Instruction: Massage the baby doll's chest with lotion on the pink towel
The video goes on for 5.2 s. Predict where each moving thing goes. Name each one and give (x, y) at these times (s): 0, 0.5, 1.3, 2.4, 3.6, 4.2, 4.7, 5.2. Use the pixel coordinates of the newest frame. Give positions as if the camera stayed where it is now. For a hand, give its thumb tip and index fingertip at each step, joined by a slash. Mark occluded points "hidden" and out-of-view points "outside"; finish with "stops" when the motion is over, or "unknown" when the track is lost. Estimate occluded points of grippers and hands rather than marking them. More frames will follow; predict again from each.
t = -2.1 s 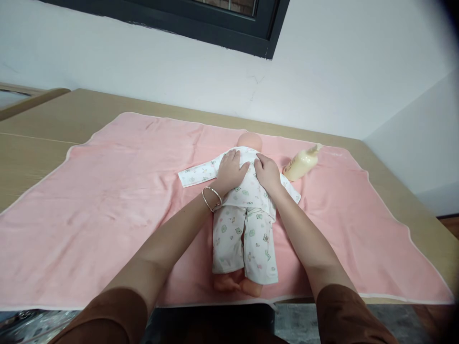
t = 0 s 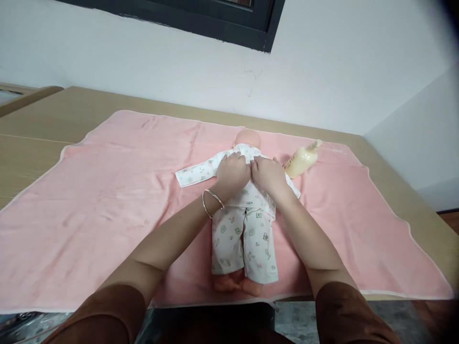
left hand: (246, 164)/(244, 163) (245, 162)/(239, 150) (245, 162)/(240, 151) (244, 167)/(243, 167) (244, 164)/(240, 151) (239, 154)/(242, 149) (231, 136)/(243, 140) unknown
right hand: (253, 162)/(251, 167) (252, 159)/(252, 152) (252, 159)/(252, 151) (251, 164)/(250, 165) (251, 162)/(252, 151) (250, 159)/(254, 146) (240, 165)/(239, 151) unknown

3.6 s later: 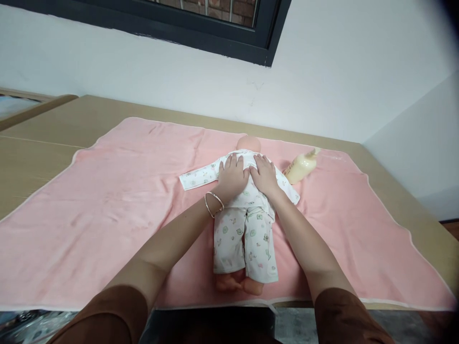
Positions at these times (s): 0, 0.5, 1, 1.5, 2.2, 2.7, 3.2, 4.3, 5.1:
left hand: (245, 169)/(242, 157) (241, 159)/(243, 155) (234, 142)/(244, 146) unknown
right hand: (252, 167)/(253, 157) (251, 165)/(255, 152) (241, 170)/(241, 157) unknown

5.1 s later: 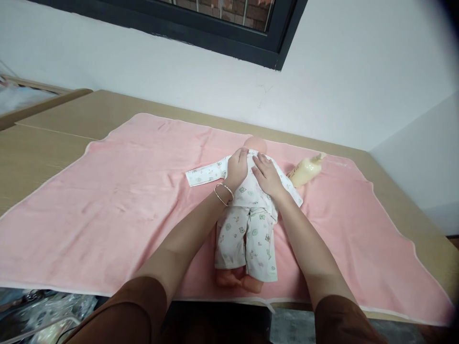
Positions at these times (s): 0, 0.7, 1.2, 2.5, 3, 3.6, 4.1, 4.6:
left hand: (244, 148)/(253, 153) (246, 152)/(250, 150) (249, 156)/(254, 156) (250, 166)/(248, 163) (252, 173)/(248, 165) (248, 174)/(250, 170) (249, 166)/(249, 165) (250, 164)/(244, 158)
right hand: (251, 169)/(248, 160) (252, 170)/(255, 160) (251, 168)/(252, 158) (256, 167)/(257, 159) (258, 169)/(257, 169) (256, 168)/(258, 161) stops

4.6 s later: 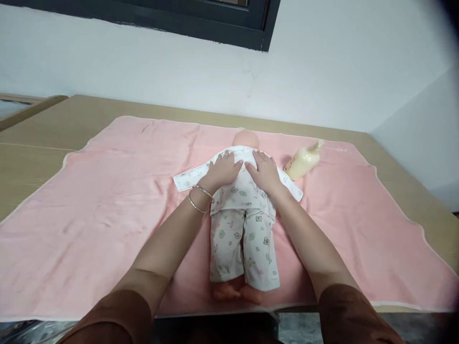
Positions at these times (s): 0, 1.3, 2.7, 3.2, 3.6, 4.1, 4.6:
left hand: (242, 161)/(235, 154) (248, 167)/(239, 154) (239, 176)/(243, 169) (241, 157)/(240, 156) (244, 160)/(238, 151) stops
right hand: (246, 163)/(252, 153) (250, 160)/(253, 153) (251, 173)/(248, 162) (252, 160)/(253, 152) stops

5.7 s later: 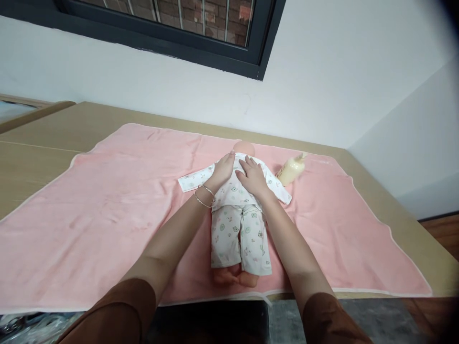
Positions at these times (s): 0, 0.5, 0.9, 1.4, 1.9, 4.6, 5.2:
right hand: (238, 171)/(239, 161) (235, 203)/(229, 177) (239, 204)/(235, 205) (226, 217)/(223, 216) (311, 153)/(304, 144) unknown

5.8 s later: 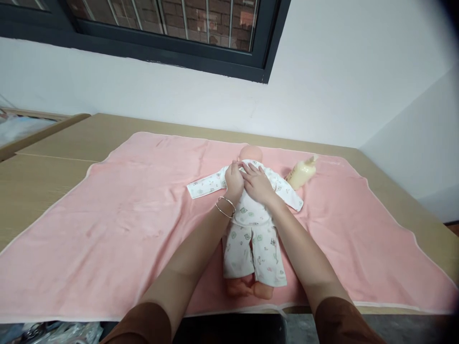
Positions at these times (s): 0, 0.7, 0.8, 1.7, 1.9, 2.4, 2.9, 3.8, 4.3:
left hand: (233, 160)/(245, 165) (241, 167)/(247, 167) (242, 169)/(248, 166) (243, 172)/(244, 162) (245, 171)/(245, 164) (249, 173)/(244, 164) (247, 178)/(250, 175) (246, 171)/(245, 172) (243, 169)/(241, 165)
right hand: (243, 179)/(239, 169) (245, 177)/(240, 169) (245, 177)/(241, 168) (253, 172)/(255, 164) (257, 170)/(255, 164) (254, 173)/(256, 165) (252, 175)/(253, 170) (254, 173)/(256, 169) (255, 172)/(257, 166)

